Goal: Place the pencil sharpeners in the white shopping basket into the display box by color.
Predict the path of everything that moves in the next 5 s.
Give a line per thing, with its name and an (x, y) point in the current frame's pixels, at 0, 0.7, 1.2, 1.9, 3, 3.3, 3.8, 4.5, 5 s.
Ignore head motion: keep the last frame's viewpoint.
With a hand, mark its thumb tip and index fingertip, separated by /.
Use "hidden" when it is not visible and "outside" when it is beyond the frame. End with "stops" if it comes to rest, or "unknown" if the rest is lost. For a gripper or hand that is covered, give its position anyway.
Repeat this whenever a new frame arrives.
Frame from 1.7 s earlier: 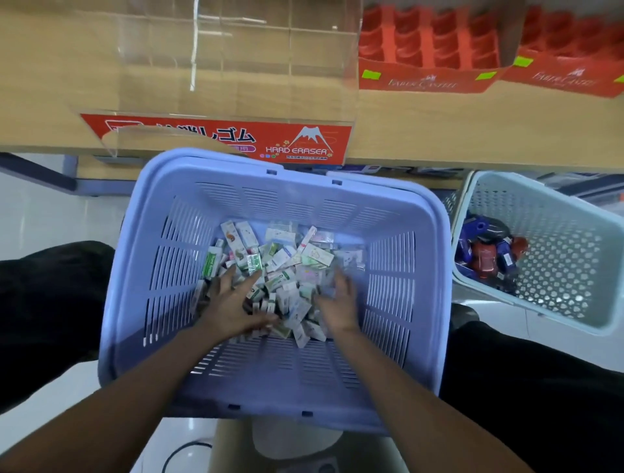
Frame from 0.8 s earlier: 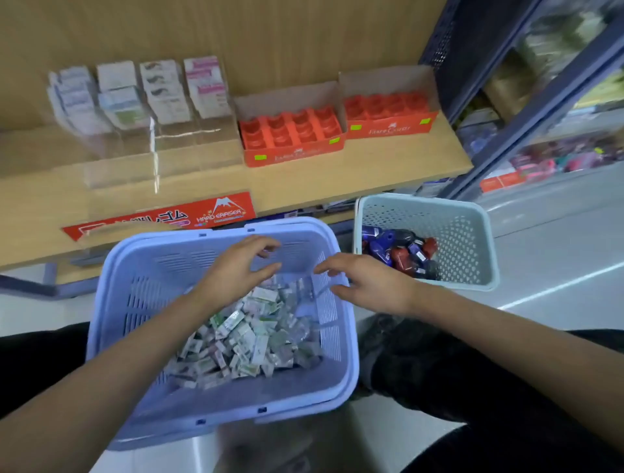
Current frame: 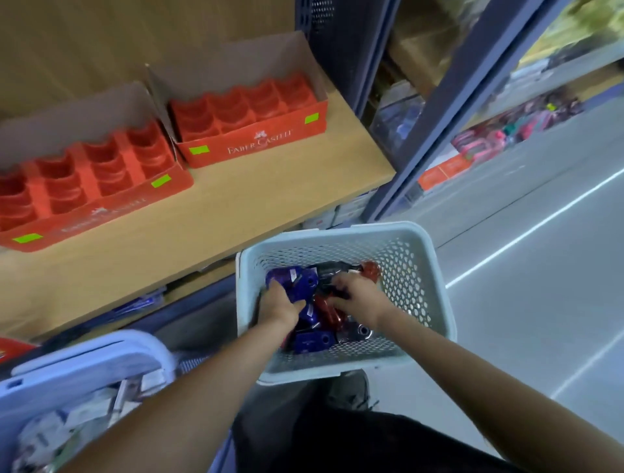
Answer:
rounded blue pencil sharpener: (300, 280) (285, 258) (111, 208) outside outside (0, 127) (179, 87) (192, 106) (192, 106)
rounded red pencil sharpener: (328, 310) (333, 255) (150, 200) (24, 125) (23, 144) (51, 93) (217, 71) (227, 92) (227, 92)
left hand: (302, 297)/(282, 284) (281, 259)/(273, 244) (112, 219)/(98, 189) outside outside outside (172, 84)/(169, 62) (200, 118)/(198, 103) (311, 291)/(305, 273)
right hand: (329, 298)/(332, 283) (328, 267)/(331, 243) (146, 208)/(143, 185) (18, 141)/(30, 110) (41, 160)/(30, 130) (50, 102)/(53, 64) (218, 75)/(221, 54) (268, 102)/(255, 57) (379, 293)/(373, 288)

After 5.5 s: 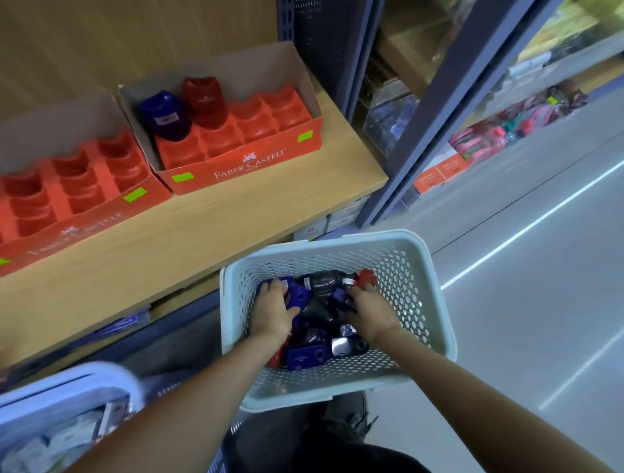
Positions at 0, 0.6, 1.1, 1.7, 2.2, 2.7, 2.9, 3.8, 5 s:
flat blue pencil sharpener: (295, 295) (239, 253) (21, 192) (64, 189) (79, 161) (124, 144) (120, 146) (115, 149) (115, 149)
flat blue pencil sharpener: (342, 298) (290, 250) (62, 120) (98, 123) (94, 121) stops
rounded black pencil sharpener: hidden (316, 311) (316, 311) (316, 311) (316, 311) (316, 311) (316, 311) (317, 308) (216, 218)
rounded black pencil sharpener: hidden (318, 282) (318, 282) (318, 282) (318, 282) (318, 282) (318, 282) (320, 282) (247, 186)
left hand: (299, 305)/(288, 289) (227, 267)/(214, 249) outside (21, 176)/(12, 158) (54, 153)/(27, 133) (108, 153)/(89, 117) (111, 158)/(90, 128) (316, 311)/(307, 292) (233, 258)/(219, 210)
right hand: (345, 310)/(345, 292) (295, 262)/(293, 231) (78, 148)/(69, 99) (110, 123)/(96, 94) (135, 124)/(129, 83) (312, 305)/(303, 292) (330, 309)/(330, 296) (328, 287)/(333, 274) (231, 232)/(229, 198)

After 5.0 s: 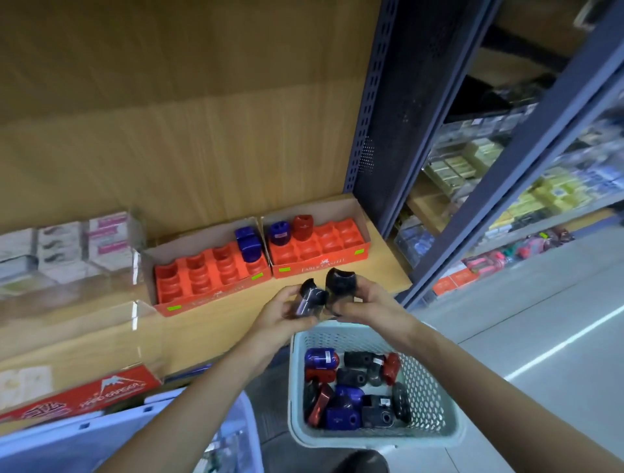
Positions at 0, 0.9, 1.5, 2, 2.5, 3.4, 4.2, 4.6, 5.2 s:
rounded black pencil sharpener: (310, 298) (301, 230) (328, 232) stops
rounded black pencil sharpener: (340, 286) (323, 224) stops
flat black pencil sharpener: (351, 376) (351, 376) (351, 376) (351, 376) (351, 376) (356, 379) (305, 346) (190, 303) (163, 258)
flat black pencil sharpener: (358, 359) (358, 359) (358, 359) (358, 359) (358, 359) (373, 361) (333, 321) (243, 289) (229, 230)
left hand: (320, 323)/(312, 293) (306, 232)/(299, 219) (331, 235)/(323, 220) (343, 292)/(342, 282) (333, 369)/(327, 343) (349, 379)/(353, 365) (314, 347)/(303, 342) (200, 295)/(193, 291) (166, 252)/(171, 251)
right hand: (328, 308)/(326, 289) (329, 228)/(322, 206) (388, 283)/(379, 267) (394, 350)/(385, 340) (367, 360)/(376, 354) (377, 363)/(384, 355) (336, 310)/(333, 300) (235, 275)/(240, 273) (224, 232)/(235, 216)

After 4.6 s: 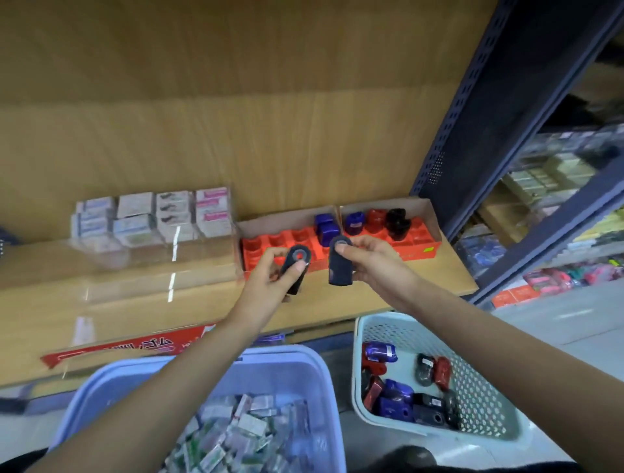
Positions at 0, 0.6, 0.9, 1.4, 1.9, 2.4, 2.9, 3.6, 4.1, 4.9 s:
flat black pencil sharpener: (295, 267) (262, 229) (271, 231) (275, 237) (284, 237) (301, 237) stops
flat black pencil sharpener: (340, 261) (315, 213) (306, 220) (298, 227) stops
flat blue pencil sharpener: (395, 410) (395, 410) (395, 410) (395, 410) (395, 410) (395, 410) (395, 410) (395, 410) (399, 405) (408, 328)
flat black pencil sharpener: (429, 416) (429, 416) (429, 416) (429, 416) (429, 416) (429, 416) (429, 416) (429, 416) (418, 406) (440, 332)
flat dark pencil sharpener with label: (428, 401) (428, 401) (428, 401) (428, 401) (428, 401) (428, 401) (428, 401) (424, 401) (421, 402) (455, 319)
left hand: (303, 262)/(299, 257) (266, 224)/(269, 224) (270, 229)/(262, 221) (277, 233)/(269, 220) (286, 236)/(279, 222) (303, 233)/(299, 217) (307, 241)/(303, 221) (397, 404)/(392, 376) (403, 417)/(391, 390) (415, 329)/(395, 315)
right hand: (334, 249)/(337, 248) (312, 214)/(320, 202) (313, 224)/(306, 210) (304, 225)/(293, 208) (311, 227)/(303, 210) (384, 289)/(375, 279) (411, 321)/(401, 312) (419, 419)/(412, 384) (416, 419)/(412, 389) (435, 337)/(431, 324)

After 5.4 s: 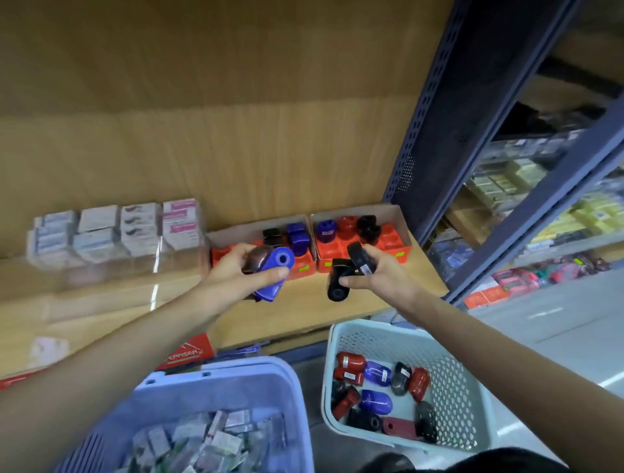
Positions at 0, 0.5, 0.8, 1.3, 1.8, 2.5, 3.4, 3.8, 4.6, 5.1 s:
flat blue pencil sharpener: (274, 272) (196, 273) (185, 276) (177, 271) (178, 264) (167, 257) (281, 282) (318, 243) (300, 253) (300, 252)
rounded black pencil sharpener: (256, 260) (179, 264) (170, 264) (160, 260) (160, 254) (147, 248) (208, 275) (219, 268) (246, 254) (347, 226)
flat black pencil sharpener: (339, 280) (281, 256) stops
flat dark pencil sharpener with label: (361, 258) (289, 245) (283, 252) (285, 234) (252, 240) (246, 243) stops
left hand: (292, 272)/(271, 254) (209, 268)/(202, 252) (198, 272)/(191, 252) (189, 267)/(185, 249) (189, 258)/(177, 244) (175, 251)/(162, 235) (213, 285)/(209, 260) (221, 277)/(224, 256) (247, 254)/(241, 234) (350, 232)/(343, 220)
right hand: (339, 282)/(346, 266) (281, 261)/(284, 240) (280, 266)/(281, 247) (274, 230)/(279, 229) (243, 233)/(256, 220) (243, 248)/(255, 233) (274, 261)/(270, 270) (315, 248)/(321, 235) (313, 255)/(297, 234) (409, 264)/(396, 233)

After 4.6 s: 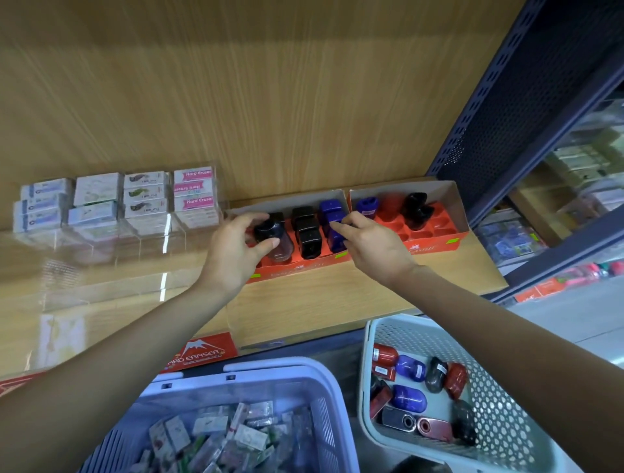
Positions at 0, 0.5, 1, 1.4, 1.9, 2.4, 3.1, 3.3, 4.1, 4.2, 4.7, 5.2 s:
rounded black pencil sharpener: (275, 238) (397, 207) (424, 223) stops
rounded blue pencil sharpener: (410, 368) (410, 368) (410, 368) (410, 368) (410, 368) (412, 370) (416, 321) (411, 306) (379, 228) (377, 226) (363, 200) (370, 216)
rounded black pencil sharpener: (436, 375) (436, 375) (436, 375) (436, 375) (436, 375) (434, 376) (470, 332) (448, 288) (464, 190) (461, 185) (436, 197) (436, 201)
rounded red pencil sharpener: (455, 380) (455, 380) (455, 380) (455, 380) (455, 380) (448, 371) (494, 313) (480, 278) (493, 180) (486, 177) (451, 189) (457, 189)
left hand: (276, 238)/(269, 214) (400, 215)/(393, 199) (429, 228)/(424, 210) (436, 242)/(431, 215) (416, 371)/(414, 355) (414, 374)/(410, 353) (449, 347)/(427, 324) (463, 328)/(430, 305) (403, 237)/(375, 228) (387, 233)/(374, 227) (371, 208)/(364, 193) (372, 220)/(364, 201)
right hand: (353, 240)/(334, 214) (468, 255)/(452, 216) (462, 263)/(451, 221) (495, 280)/(483, 246) (449, 379)/(457, 376) (426, 364)/(437, 371) (454, 318)/(461, 304) (439, 275)/(435, 268) (460, 193)/(471, 178) (456, 190)/(466, 176) (437, 198)/(436, 186) (443, 193)/(448, 173)

